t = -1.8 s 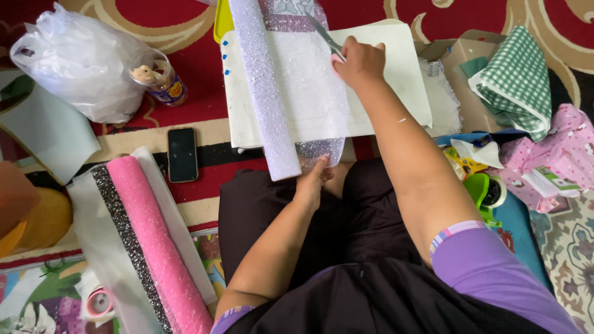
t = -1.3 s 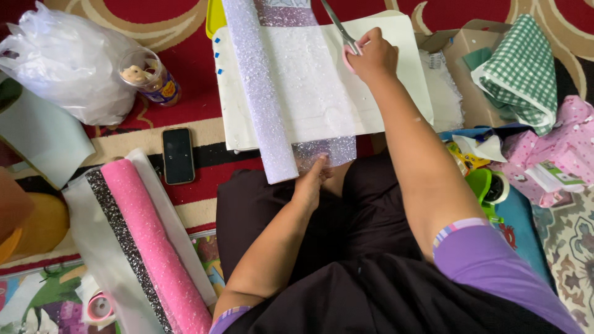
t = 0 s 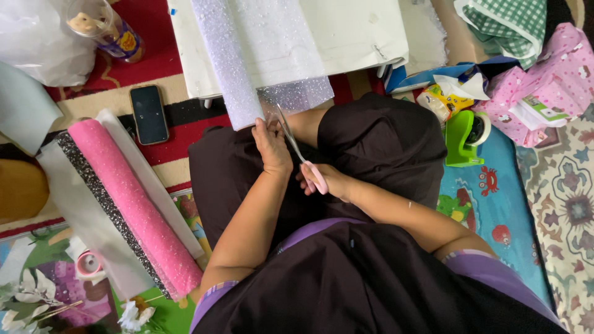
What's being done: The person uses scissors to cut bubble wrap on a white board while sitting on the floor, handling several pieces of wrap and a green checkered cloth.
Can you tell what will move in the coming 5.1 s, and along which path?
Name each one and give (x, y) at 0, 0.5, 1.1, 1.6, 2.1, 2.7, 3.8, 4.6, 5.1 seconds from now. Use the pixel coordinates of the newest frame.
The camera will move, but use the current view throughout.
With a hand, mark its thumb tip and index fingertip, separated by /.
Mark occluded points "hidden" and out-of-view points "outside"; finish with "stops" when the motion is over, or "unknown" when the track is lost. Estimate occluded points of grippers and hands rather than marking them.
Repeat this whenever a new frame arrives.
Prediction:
pink-handled scissors: (298, 152) (290, 135) (294, 132) (294, 130) (293, 129) (293, 130) (360, 66) (360, 15) (372, 26)
lavender sparkly mesh roll: (222, 45) (219, 51) (223, 52) (224, 51) (224, 54) (223, 54) (219, 40) (213, 10) (216, 30)
left hand: (253, 116)/(261, 125) (266, 104)/(271, 118) (282, 103)/(278, 117) (284, 105)/(282, 118) (283, 105)/(285, 116) (283, 105)/(284, 117) (279, 101)/(284, 111) (277, 117)/(257, 88) (325, 113)/(307, 79)
right hand: (300, 167)/(307, 192) (287, 151)/(295, 174) (292, 149)/(297, 169) (292, 149)/(295, 166) (291, 148)/(295, 165) (291, 149)/(294, 165) (346, 94)/(364, 99) (359, 45)/(375, 24) (371, 55)/(375, 54)

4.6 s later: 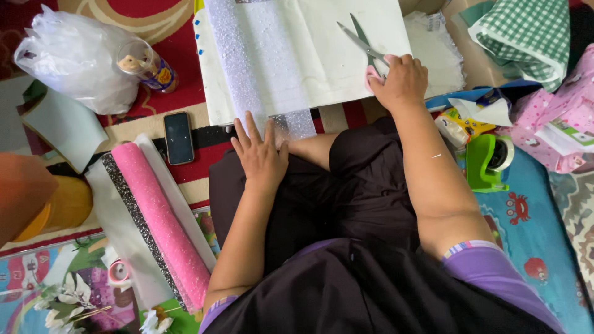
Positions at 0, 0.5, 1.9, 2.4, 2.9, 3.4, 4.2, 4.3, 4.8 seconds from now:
pink-handled scissors: (369, 51) (379, 61) (383, 83) (334, 55) (335, 62) (334, 65) stops
lavender sparkly mesh roll: (233, 56) (236, 72) (242, 49) (245, 53) (246, 46) (258, 49) (269, 61) (268, 64) (270, 69)
left hand: (290, 145)/(272, 119) (335, 142)/(317, 112) (280, 93)/(259, 68) (328, 121)/(326, 95) (264, 121)/(236, 103) (269, 126)/(255, 91) (276, 117)/(266, 87) (275, 117)/(265, 88) (281, 115)/(272, 85)
right hand: (368, 78)/(385, 58) (379, 88)/(385, 86) (382, 109)/(382, 106) (330, 81)/(352, 73) (334, 91)/(353, 83) (332, 85)/(354, 83) (332, 89)/(350, 74) (331, 87)/(352, 78) (334, 87)/(354, 78)

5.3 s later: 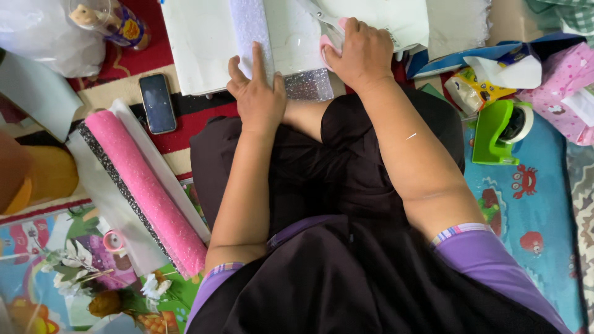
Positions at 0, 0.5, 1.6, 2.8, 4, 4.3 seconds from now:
pink-handled scissors: (320, 16) (321, 17) (359, 42) (310, 137) (305, 131) (305, 131)
lavender sparkly mesh roll: (251, 26) (247, 24) (227, 46) (229, 56) stops
left hand: (277, 81)/(256, 49) (271, 80)/(251, 51) (249, 84)/(235, 71) (266, 95)/(245, 79) stops
right hand: (324, 45)/(344, 25) (322, 46)/(344, 25) (356, 90)/(346, 78) (316, 160)/(313, 168) (314, 155)/(309, 165) (313, 155)/(309, 165)

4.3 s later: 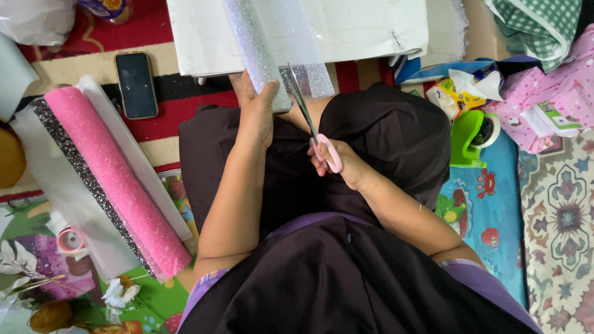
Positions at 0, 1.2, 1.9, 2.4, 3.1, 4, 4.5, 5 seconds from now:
pink-handled scissors: (309, 123) (303, 114) (301, 105) (300, 107) (298, 93) (295, 88) (297, 79) (302, 65)
lavender sparkly mesh roll: (249, 37) (248, 34) (247, 37) (247, 38) (250, 41) (252, 42) (260, 45) (272, 40)
left hand: (279, 82)/(256, 64) (275, 81)/(253, 65) (273, 80)/(252, 64) (271, 81)/(249, 63) (279, 89)/(256, 68) (283, 98)/(258, 75) (290, 104)/(268, 77) (296, 108)/(271, 73)
right hand: (318, 147)/(310, 158) (311, 138)/(304, 154) (311, 129)/(302, 148) (302, 130)/(302, 148) (300, 114)/(297, 134) (294, 107)/(301, 129) (298, 97)/(298, 123) (304, 82)/(303, 110)

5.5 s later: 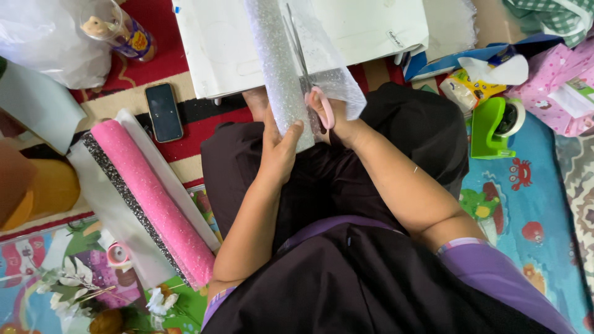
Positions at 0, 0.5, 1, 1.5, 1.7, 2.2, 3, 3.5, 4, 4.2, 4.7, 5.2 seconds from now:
pink-handled scissors: (306, 76) (306, 73) (312, 65) (305, 62) (298, 65) (281, 73) (276, 64) (275, 45) (273, 46) (271, 41) (272, 41) (279, 22)
lavender sparkly mesh roll: (276, 60) (273, 51) (280, 49) (271, 42) (264, 46) (250, 54) (251, 60) (257, 69) (256, 72) (254, 75) (258, 81) (265, 88)
left hand: (302, 125)/(277, 94) (300, 130)/(275, 100) (302, 138)/(273, 106) (299, 145)/(273, 115) (294, 144)/(269, 117) (284, 149)/(261, 124) (286, 159)/(266, 135) (290, 165)/(268, 141) (286, 167)/(267, 144) (283, 172)/(270, 150) (285, 177)/(273, 154) (289, 186)/(277, 162)
right hand: (304, 95)/(303, 114) (304, 92)/(301, 108) (305, 76)/(308, 109) (302, 72)/(298, 106) (293, 75)/(291, 108) (274, 78)/(281, 112) (266, 76)/(275, 111) (270, 52)/(268, 94) (254, 54)/(264, 93) (269, 54)/(258, 93) (257, 44)/(270, 81) (273, 20)/(284, 69)

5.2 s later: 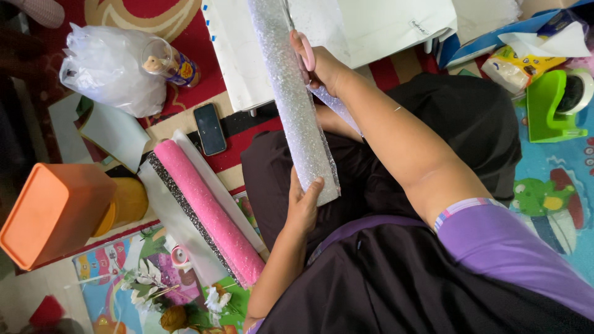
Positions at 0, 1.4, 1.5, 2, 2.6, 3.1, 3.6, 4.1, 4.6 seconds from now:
pink-handled scissors: (294, 31) (297, 14) (300, 11) (300, 10) (317, 2) outside stops
lavender sparkly mesh roll: (290, 93) (289, 103) (289, 102) (286, 98) (263, 86) (250, 42) (255, 47) stops
sheer sparkly mesh strip: hidden hidden hidden hidden (318, 53) (318, 53) (321, 31) (358, 19) (382, 10)
left hand: (320, 183)/(309, 162) (315, 196)/(307, 176) (315, 196)/(307, 176) (313, 194)/(303, 173) (299, 185)/(285, 167) (270, 138)/(250, 110) (368, 137)/(381, 105) (365, 144)/(374, 98) (313, 116)/(303, 99)
right hand: (290, 30)/(305, 73) (280, 2)/(289, 48) outside/(290, 38) outside/(292, 34) outside/(299, 3) outside (319, 33)/(332, 26) outside outside

